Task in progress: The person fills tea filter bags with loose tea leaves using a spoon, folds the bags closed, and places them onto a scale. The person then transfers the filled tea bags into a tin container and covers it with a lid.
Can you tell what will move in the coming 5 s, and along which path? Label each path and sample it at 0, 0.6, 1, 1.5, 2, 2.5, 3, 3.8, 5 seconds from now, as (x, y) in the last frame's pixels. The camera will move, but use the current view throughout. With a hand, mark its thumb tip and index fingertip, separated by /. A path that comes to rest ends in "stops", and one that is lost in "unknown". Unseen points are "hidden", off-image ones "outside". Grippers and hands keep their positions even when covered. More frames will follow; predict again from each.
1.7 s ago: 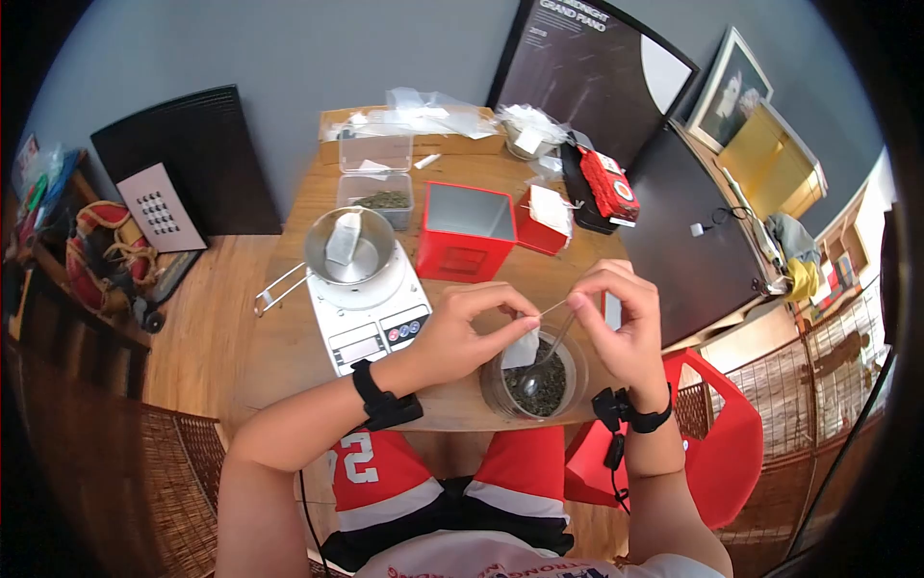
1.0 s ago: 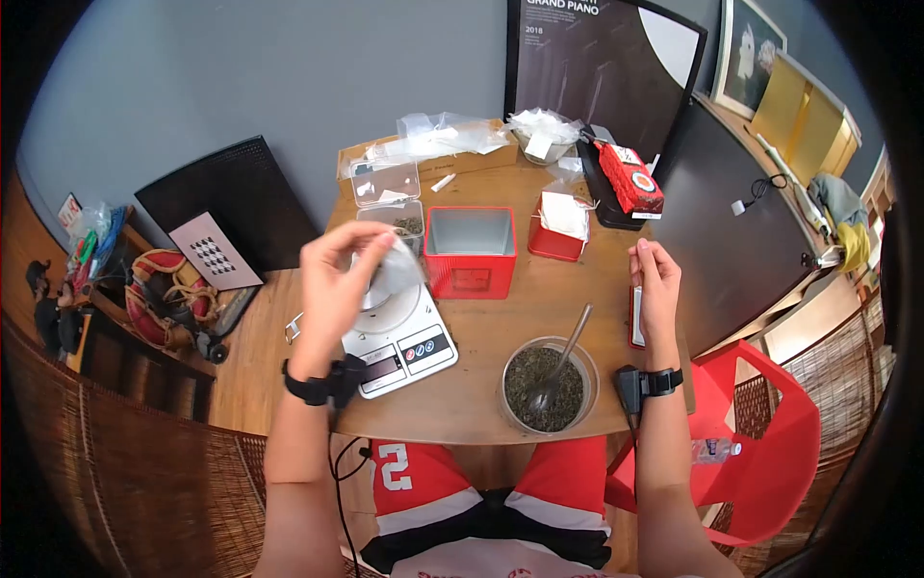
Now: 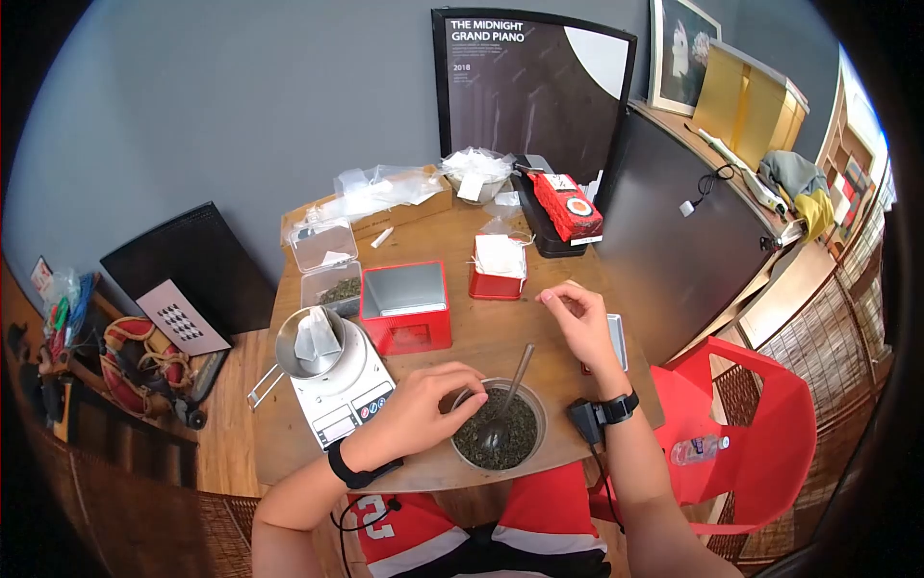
white drawstring tea bag: hidden (490, 254) (484, 256) (483, 254) (480, 278) (442, 351) (453, 364) (463, 386) (432, 366)
left hand: (480, 399)/(477, 393) (469, 384)/(475, 375) (466, 379)/(474, 377) (466, 378)/(473, 375) (464, 378)/(468, 368) (452, 369)/(455, 366) (452, 367)/(453, 368) (460, 391)/(459, 392) (447, 369)/(448, 370)
right hand: (544, 295)/(540, 297) (513, 275)/(508, 268) (503, 271)/(498, 267) (500, 265)/(496, 260) (507, 268)/(495, 260) (465, 360)/(458, 349) (464, 363)/(468, 355) (478, 405)/(477, 384) (497, 329)/(505, 317)

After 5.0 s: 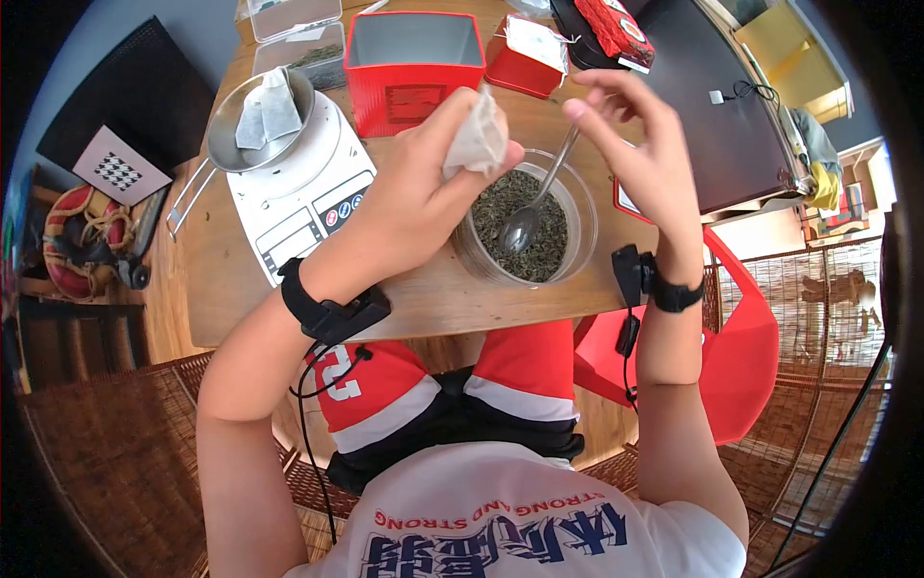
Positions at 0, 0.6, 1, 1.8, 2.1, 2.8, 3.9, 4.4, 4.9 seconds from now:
white drawstring tea bag: (478, 136) (485, 178) (481, 194) (490, 207) (499, 221) (499, 203) (504, 203) (525, 208) (509, 209)
translucent gray plastic spoon: (541, 195) (559, 163) (563, 185) (548, 189) (553, 183) (551, 173) (563, 180) (568, 185) (565, 192)
left hand: (498, 147)/(494, 150) (542, 210)/(516, 193) (529, 243)/(508, 193) (527, 261)/(498, 212) (518, 301)/(523, 222) (530, 235)/(512, 194) (527, 241)/(516, 199) (539, 263)/(529, 196) (528, 246)/(514, 205)
right hand: (571, 109)/(577, 98) (580, 80)/(568, 123) (555, 96)/(540, 152) (557, 111)/(539, 162) (556, 110)/(542, 163) (575, 88)/(551, 147) (564, 89)/(543, 149) (579, 88)/(556, 150) (573, 108)/(561, 163)

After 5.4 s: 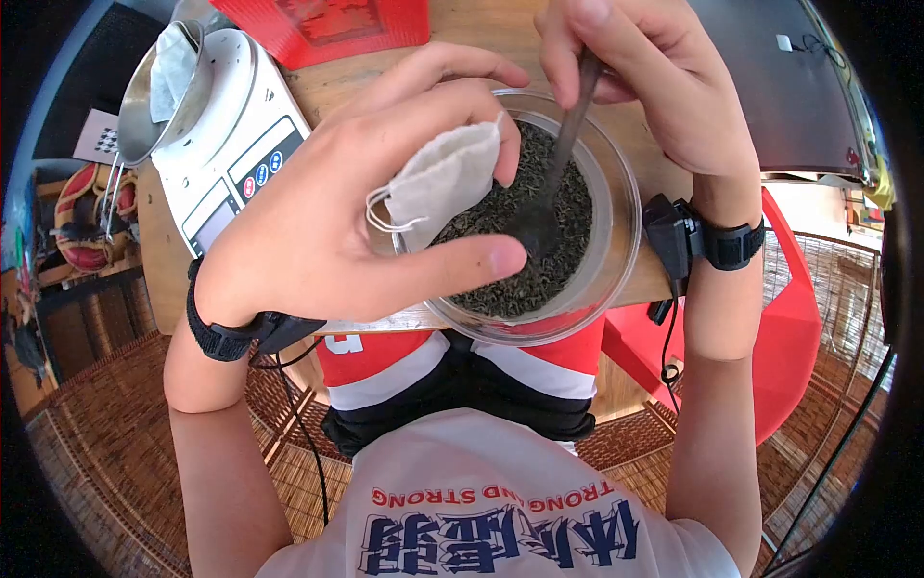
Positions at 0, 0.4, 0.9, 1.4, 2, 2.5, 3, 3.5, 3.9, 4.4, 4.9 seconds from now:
white drawstring tea bag: (443, 179) (491, 217) (512, 238) (512, 258) (512, 258) (508, 236) (496, 215) (494, 216) (490, 211) (487, 208) (478, 203)
translucent gray plastic spoon: (559, 165) (560, 138) (564, 153) (582, 168) (569, 161) (570, 160) (556, 160) (553, 150) (546, 144) (548, 164) (561, 170)
left hand: (507, 285)/(488, 174) (466, 332)/(508, 177) (479, 326)/(529, 191) (469, 318)/(526, 189) (485, 329)/(554, 183) (454, 272)/(524, 179) (431, 231)/(480, 174) (435, 233)/(489, 178) (433, 230)/(479, 180) (434, 228)/(478, 178) (447, 251)/(512, 185)
right hand: outside/(558, 93) outside/(553, 87) (554, 1)/(554, 98) outside/(573, 99) outside/(568, 79) outside/(576, 52) outside/(585, 51) outside/(571, 77) (567, 3)/(558, 63) (541, 20)/(537, 88) outside/(545, 43)

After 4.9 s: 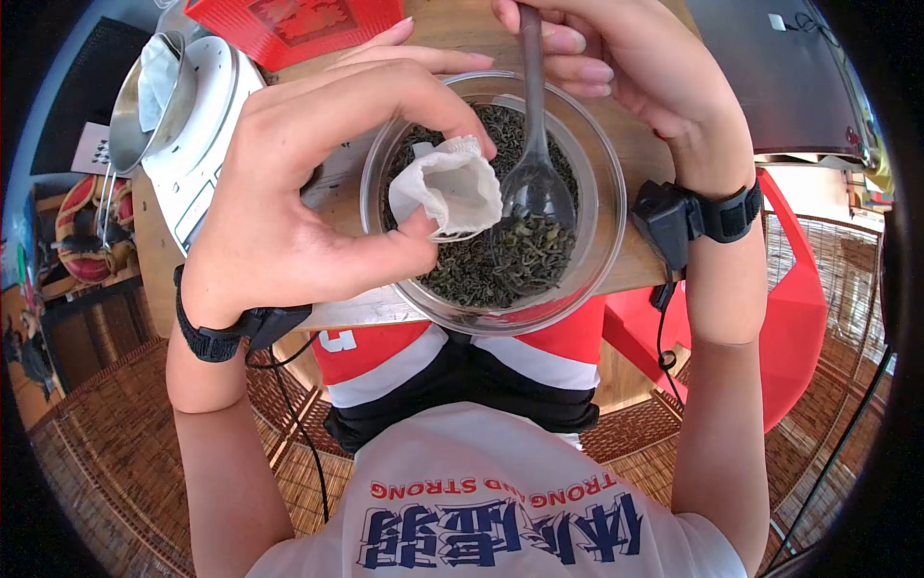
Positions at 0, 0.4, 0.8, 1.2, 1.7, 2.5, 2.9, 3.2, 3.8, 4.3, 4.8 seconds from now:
white drawstring tea bag: (446, 189) (453, 185) (443, 178) (440, 177) (441, 175) (449, 164) (444, 161) (442, 161) (441, 171) (438, 177) (439, 180)
translucent gray plastic spoon: (536, 152) (587, 84) (566, 68) (566, 86) (576, 67) (530, 156) (526, 182) (517, 197) (577, 87) (568, 62) (576, 89)
left hand: (416, 240)/(477, 167) (395, 231)/(450, 142) (411, 210)/(429, 127) (428, 218)/(440, 110) (439, 209)/(445, 127) (455, 203)/(443, 131) (450, 189)/(448, 136) (446, 187)/(450, 139) (440, 206)/(443, 132) (434, 207)/(434, 129) (434, 212)/(446, 120)
right hand: outside/(509, 24) outside unknown

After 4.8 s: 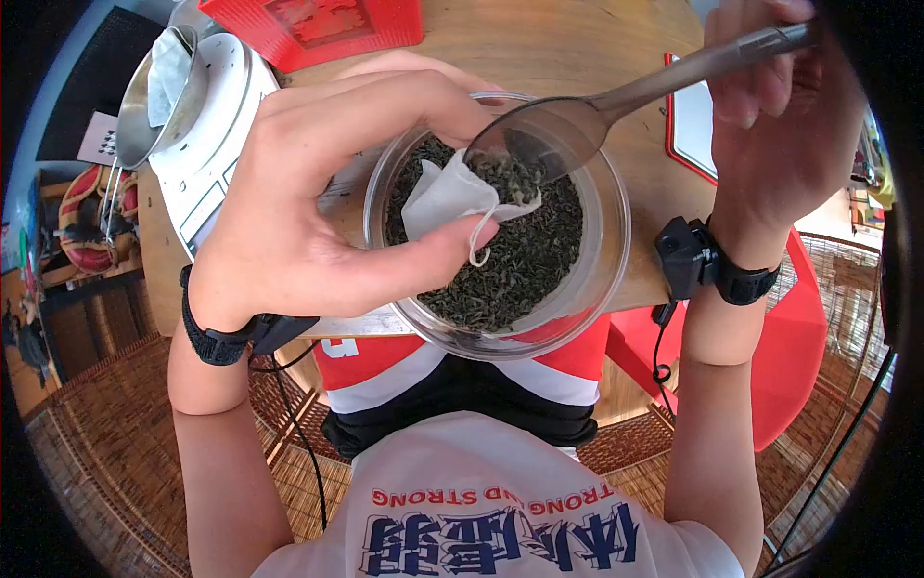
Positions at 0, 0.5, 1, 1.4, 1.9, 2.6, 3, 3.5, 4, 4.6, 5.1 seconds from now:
white drawstring tea bag: (458, 197) (465, 202) (479, 212) (474, 220) (466, 223) (463, 227) (468, 226) (470, 224) (475, 222) stops
translucent gray plastic spoon: (599, 111) (592, 87) (598, 71) (642, 106) (542, 194) (583, 185) (610, 110) (616, 136) (572, 143) (534, 156) (530, 182)
left hand: (451, 229)/(468, 136) (416, 156)/(464, 126) (424, 169)/(456, 145) (425, 165)/(444, 154) (425, 164)/(435, 161) (423, 167)/(441, 164) (410, 170)/(441, 162) (426, 167)/(451, 159) (433, 165)/(453, 155) stops

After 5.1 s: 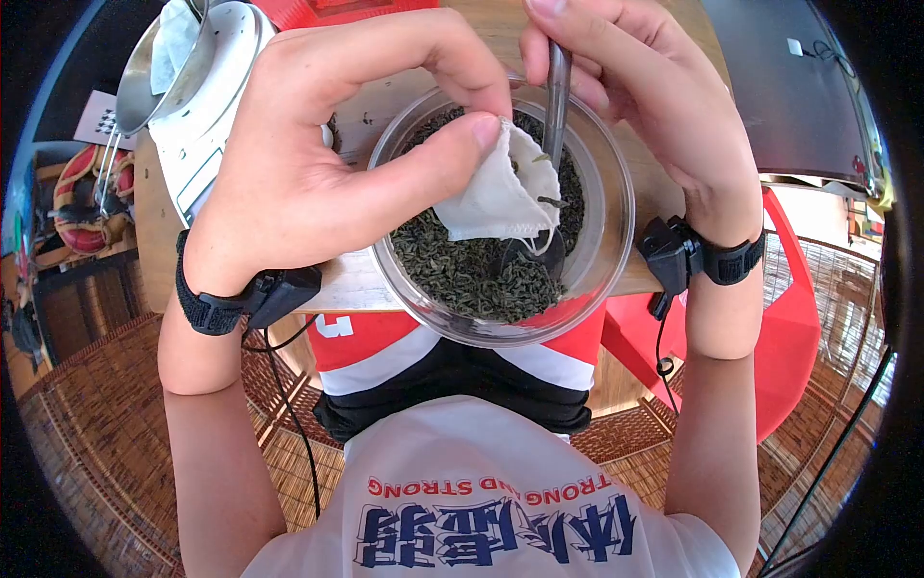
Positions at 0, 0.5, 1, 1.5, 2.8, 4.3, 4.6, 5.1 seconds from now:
white drawstring tea bag: (500, 186) (499, 185) (497, 186) (499, 188) (498, 189) (506, 135) (510, 133) hidden
translucent gray plastic spoon: (553, 152) (590, 173) (630, 80) (655, 88) (629, 119) (663, 47) (667, 21) (643, 103)
left hand: (457, 128)/(479, 115) (461, 121)/(482, 115) (446, 122)/(477, 112) (447, 124)/(470, 111) (451, 125)/(477, 115) (441, 96)/(442, 85) (445, 95)/(445, 84) unknown
right hand: outside/(525, 82) outside/(569, 21) unknown

